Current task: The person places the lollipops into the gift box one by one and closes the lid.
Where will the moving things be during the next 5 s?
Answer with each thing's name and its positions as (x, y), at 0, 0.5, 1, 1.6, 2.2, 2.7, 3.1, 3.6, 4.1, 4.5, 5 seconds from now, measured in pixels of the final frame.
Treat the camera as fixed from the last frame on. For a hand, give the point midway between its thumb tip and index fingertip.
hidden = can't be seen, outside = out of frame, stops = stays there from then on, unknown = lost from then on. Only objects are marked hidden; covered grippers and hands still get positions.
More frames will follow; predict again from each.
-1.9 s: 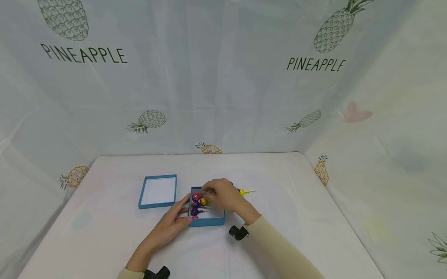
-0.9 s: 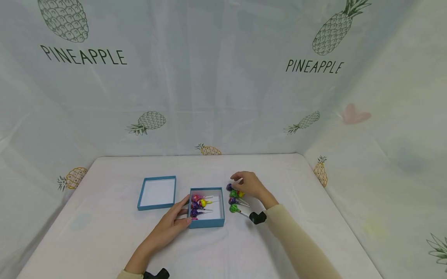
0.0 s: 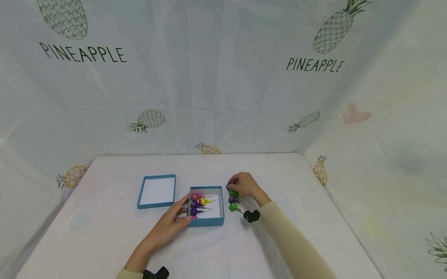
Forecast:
purple lollipop: (229, 187) (229, 182) (224, 175) (211, 179) (202, 191) (197, 201) (198, 206) (198, 207) stops
right hand: (229, 188) (229, 183) (222, 178) (209, 183) (200, 195) (197, 206) (197, 210) (197, 212) (198, 212) (201, 204) (233, 184)

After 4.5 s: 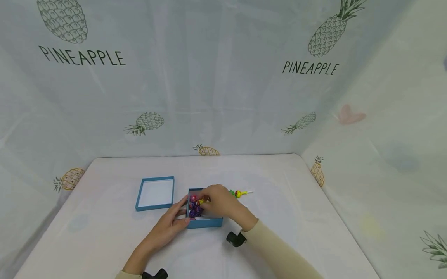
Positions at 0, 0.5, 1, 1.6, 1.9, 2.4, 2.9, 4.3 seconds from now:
yellow lollipop: (239, 194) (239, 194) (239, 194) (239, 194) (239, 193) (236, 187) (215, 189) (199, 214)
right hand: (199, 205) (232, 185) (238, 192) (240, 196) (240, 196) (236, 190) (213, 192) (199, 218)

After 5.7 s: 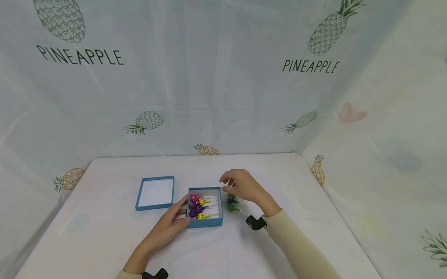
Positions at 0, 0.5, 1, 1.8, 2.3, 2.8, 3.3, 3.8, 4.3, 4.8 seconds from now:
green lollipop: (231, 195) (231, 195) (231, 194) (231, 193) (232, 191) (227, 183) (214, 184) (203, 192) (203, 201) (203, 202)
right hand: (222, 188) (234, 187) (232, 193) (232, 195) (232, 194) (226, 186) (212, 186) (201, 196) (200, 204) (200, 205)

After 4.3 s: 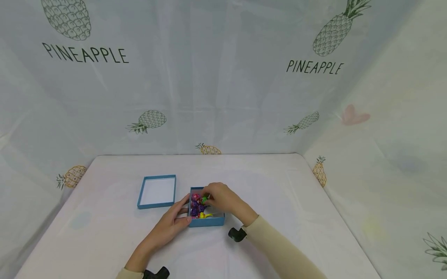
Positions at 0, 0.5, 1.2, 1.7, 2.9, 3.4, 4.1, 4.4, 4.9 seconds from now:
purple lollipop: (232, 200) (232, 200) (232, 200) (232, 200) (233, 199) (229, 191) (216, 188) (209, 192) (203, 199)
right hand: (202, 203) (201, 205) (208, 196) (232, 190) (235, 200) (230, 193) (216, 192) (210, 195) (203, 203)

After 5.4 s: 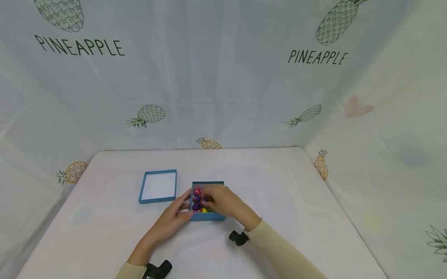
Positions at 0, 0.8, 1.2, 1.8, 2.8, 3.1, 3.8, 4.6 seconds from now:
green lollipop: (235, 202) (235, 202) (235, 202) (235, 202) (234, 201) (234, 196) (224, 185) (209, 193)
right hand: (202, 205) (204, 205) (220, 188) (235, 196) (234, 205) (235, 200) (223, 189) (207, 195)

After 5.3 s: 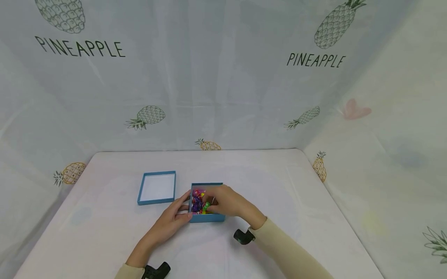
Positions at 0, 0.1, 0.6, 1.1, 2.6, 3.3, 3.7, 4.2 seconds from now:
blue gift box lid: (157, 188) (157, 188) (157, 188) (157, 188) (157, 188) (156, 189) (159, 181) (176, 169)
left hand: (191, 204) (191, 204) (190, 205) (190, 205) (139, 171) (141, 175) (143, 167) (155, 156)
right hand: (205, 210) (205, 211) (207, 213) (207, 212) (177, 167) (170, 176) (172, 168) (188, 154)

